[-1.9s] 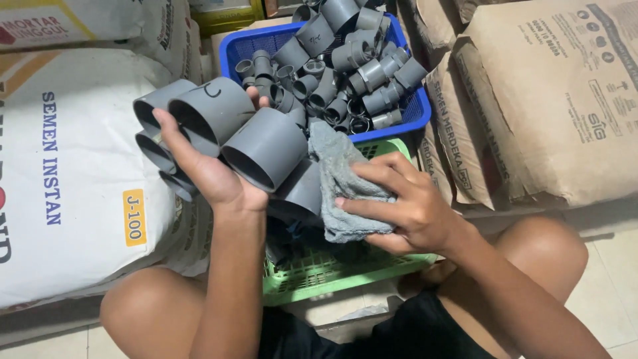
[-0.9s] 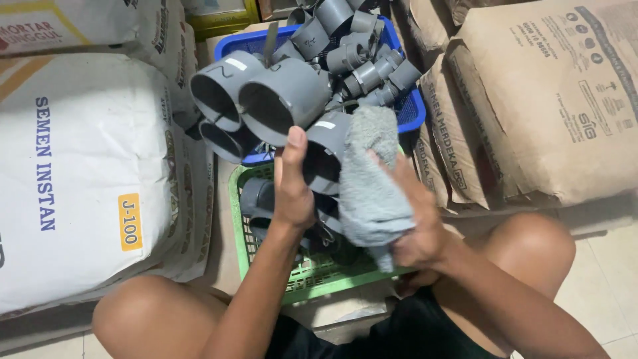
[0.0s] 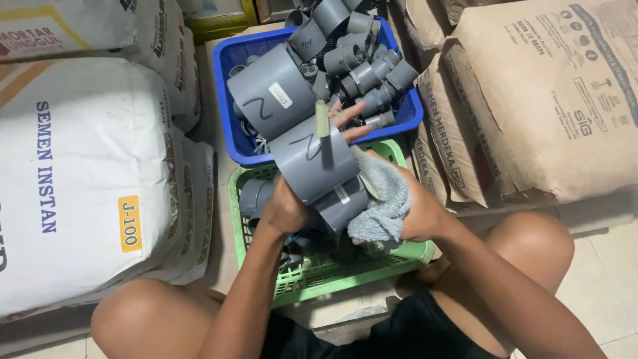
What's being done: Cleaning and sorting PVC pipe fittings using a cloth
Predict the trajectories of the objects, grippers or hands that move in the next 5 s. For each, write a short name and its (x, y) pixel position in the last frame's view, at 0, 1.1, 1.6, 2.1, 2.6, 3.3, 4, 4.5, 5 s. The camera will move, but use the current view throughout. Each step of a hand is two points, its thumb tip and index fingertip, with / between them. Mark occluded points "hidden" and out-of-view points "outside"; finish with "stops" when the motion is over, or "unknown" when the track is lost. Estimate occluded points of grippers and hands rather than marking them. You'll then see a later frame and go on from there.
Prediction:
tied bundle of gray PVC couplings: (304, 150) (275, 151) (328, 148) (283, 141) (278, 118) (340, 149) (338, 157) (361, 166) (352, 168)
gray-blue cleaning cloth: (382, 199) (382, 180) (443, 110) (395, 154) (317, 185) (388, 162) (382, 148) (405, 169) (399, 127)
left hand: (339, 169)/(366, 129) (192, 106)/(247, 84) (348, 151)/(314, 94) (259, 117)/(252, 95) (281, 113)/(259, 94) (357, 159)/(328, 110) (347, 158)/(327, 106) (377, 184)/(352, 121) (375, 187)/(346, 119)
right hand: (392, 221)/(373, 114) (377, 203)/(360, 139) (454, 135)/(456, 103) (439, 149)/(425, 139) (343, 211)/(323, 183) (369, 168)/(376, 137) (372, 187)/(373, 145) (382, 199)/(371, 174) (385, 169)/(398, 156)

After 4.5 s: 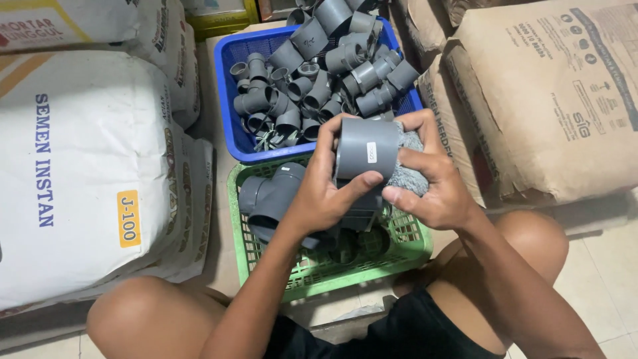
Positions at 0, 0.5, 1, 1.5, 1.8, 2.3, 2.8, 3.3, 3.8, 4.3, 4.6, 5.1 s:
tied bundle of gray PVC couplings: (365, 162) (355, 163) (344, 159) (324, 136) (340, 149) (344, 151) (367, 161) (377, 175) (346, 157) (369, 153) (349, 164) (316, 163)
gray-blue cleaning cloth: (409, 165) (403, 123) (415, 123) (346, 170) (375, 182) (377, 166) (396, 150) (425, 161) (440, 122) (421, 120) (393, 139) (340, 133)
left hand: (381, 179)/(356, 117) (378, 183)/(351, 114) (352, 164)/(329, 109) (325, 145)/(326, 114) (354, 164)/(338, 113) (354, 162)/(334, 110) (394, 182)/(347, 115) (386, 228)/(376, 111) (344, 164)/(329, 109) (346, 141)/(346, 90) (323, 149)/(348, 121) (287, 115)/(305, 109)
right hand: (385, 194)/(374, 170) (389, 164)/(402, 151) (429, 133)/(447, 84) (365, 199)/(357, 179) (386, 194)/(368, 175) (380, 169)/(380, 146) (364, 203)/(363, 159) (399, 196)/(391, 138) (446, 143)/(481, 92) (402, 147)/(416, 97) (366, 165)/(394, 112) (342, 159)/(346, 80)

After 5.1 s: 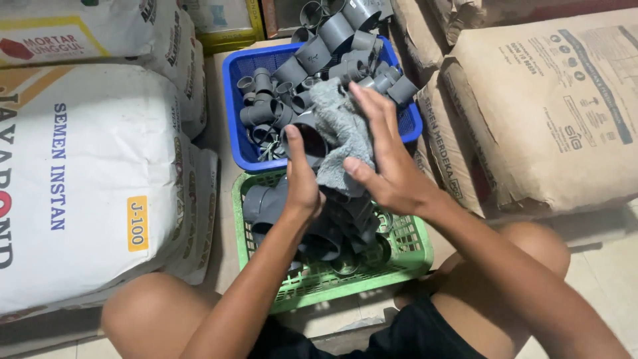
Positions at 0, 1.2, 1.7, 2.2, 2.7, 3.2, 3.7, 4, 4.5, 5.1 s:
tied bundle of gray PVC couplings: (321, 165) (301, 170) (256, 158) (290, 186) (303, 189) (325, 178) (324, 183) (322, 177) (303, 163) (305, 147)
gray-blue cleaning cloth: (344, 135) (337, 172) (340, 200) (363, 222) (349, 205) (368, 212) (362, 210) (361, 204) (404, 145) (341, 148)
left hand: (294, 119)/(310, 114) (271, 145)/(295, 128) (174, 130)/(229, 120) (250, 130)/(330, 129) (259, 133)/(323, 135) (268, 125)/(297, 128) (293, 147)/(308, 154) (313, 154)/(308, 124) (282, 136)/(282, 119) (299, 152)/(298, 123)
right hand: (346, 159)/(350, 86) (337, 205)/(333, 171) (351, 232)/(334, 215) (355, 270)/(348, 214) (329, 260)/(334, 207) (345, 237)/(345, 196) (345, 233)/(355, 185) (343, 228)/(356, 183) (423, 99)/(423, 90) (370, 162)/(358, 130)

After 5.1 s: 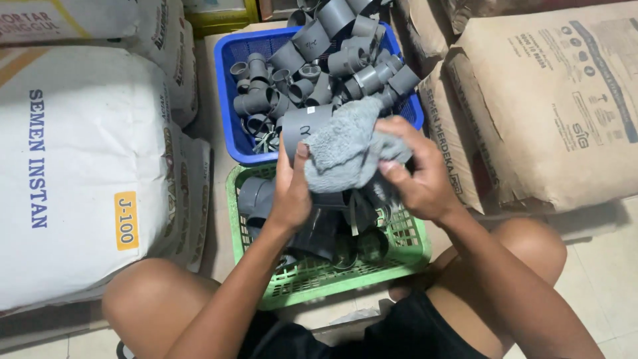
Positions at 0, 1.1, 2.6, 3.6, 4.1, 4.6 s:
tied bundle of gray PVC couplings: (309, 145) (368, 177) (336, 201) (339, 182) (375, 181) (404, 179)
gray-blue cleaning cloth: (349, 148) (399, 123) (344, 133) (375, 162) (421, 124) (464, 126)
left hand: (304, 150)/(302, 120) (329, 170)/(339, 122) (322, 156)/(322, 132) (304, 203)/(284, 141) unknown
right hand: (379, 163)/(367, 129) (401, 157)/(392, 147) (362, 191)/(339, 145) (360, 204)/(359, 153) (408, 172)/(409, 131) (440, 159)/(446, 124)

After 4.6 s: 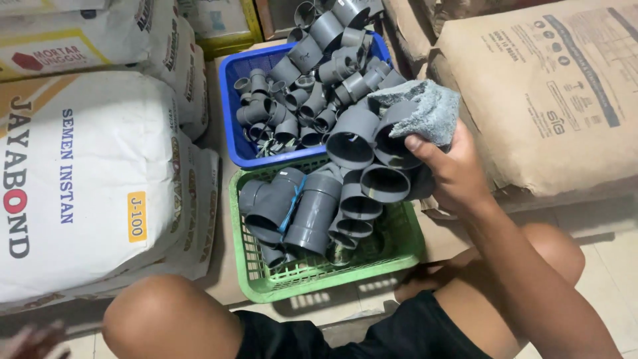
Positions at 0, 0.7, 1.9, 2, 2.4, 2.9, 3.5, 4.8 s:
tied bundle of gray PVC couplings: (374, 165) (335, 131) (282, 122) (291, 124) (306, 110) (310, 116) (267, 104) (179, 91)
gray-blue cleaning cloth: (424, 113) (382, 120) (326, 139) (333, 141) (343, 138) (365, 118) (404, 82) (312, 201)
right hand: (402, 144)/(410, 114) (364, 166)/(379, 111) (324, 194)/(348, 107) (324, 189)/(341, 123) (329, 169)/(328, 152) (367, 143)/(346, 162) (385, 129)/(386, 108) (334, 228)/(305, 211)

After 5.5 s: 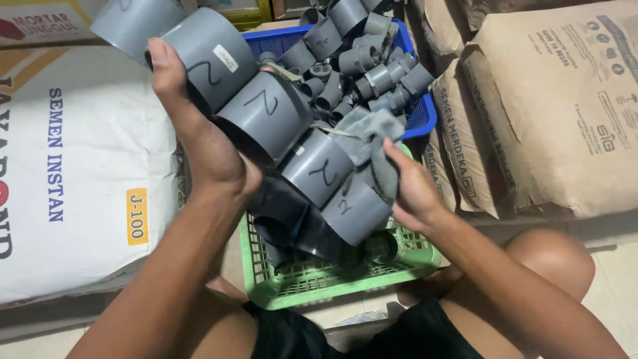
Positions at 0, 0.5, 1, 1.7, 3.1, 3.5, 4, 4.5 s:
tied bundle of gray PVC couplings: (261, 122) (287, 121) (289, 119) (344, 130) (357, 146) (347, 140) (346, 139) (368, 148)
gray-blue cleaning cloth: (371, 142) (408, 132) (354, 168) (396, 143) (399, 160) (390, 149) (383, 172) (408, 165)
left hand: (155, 65)/(214, 46) (275, 84)/(280, 77) (308, 114)/(289, 93) (347, 156)/(347, 124) (373, 184)/(356, 142) (361, 167)/(353, 135) (360, 162)/(353, 132) (385, 189)/(367, 136)
right hand: (386, 144)/(360, 147) (400, 183)/(394, 167) (375, 211)/(352, 198) (353, 170)/(348, 171) (393, 218)/(356, 168) (387, 182)/(381, 165) (378, 192)/(383, 135) (395, 179)/(397, 148)

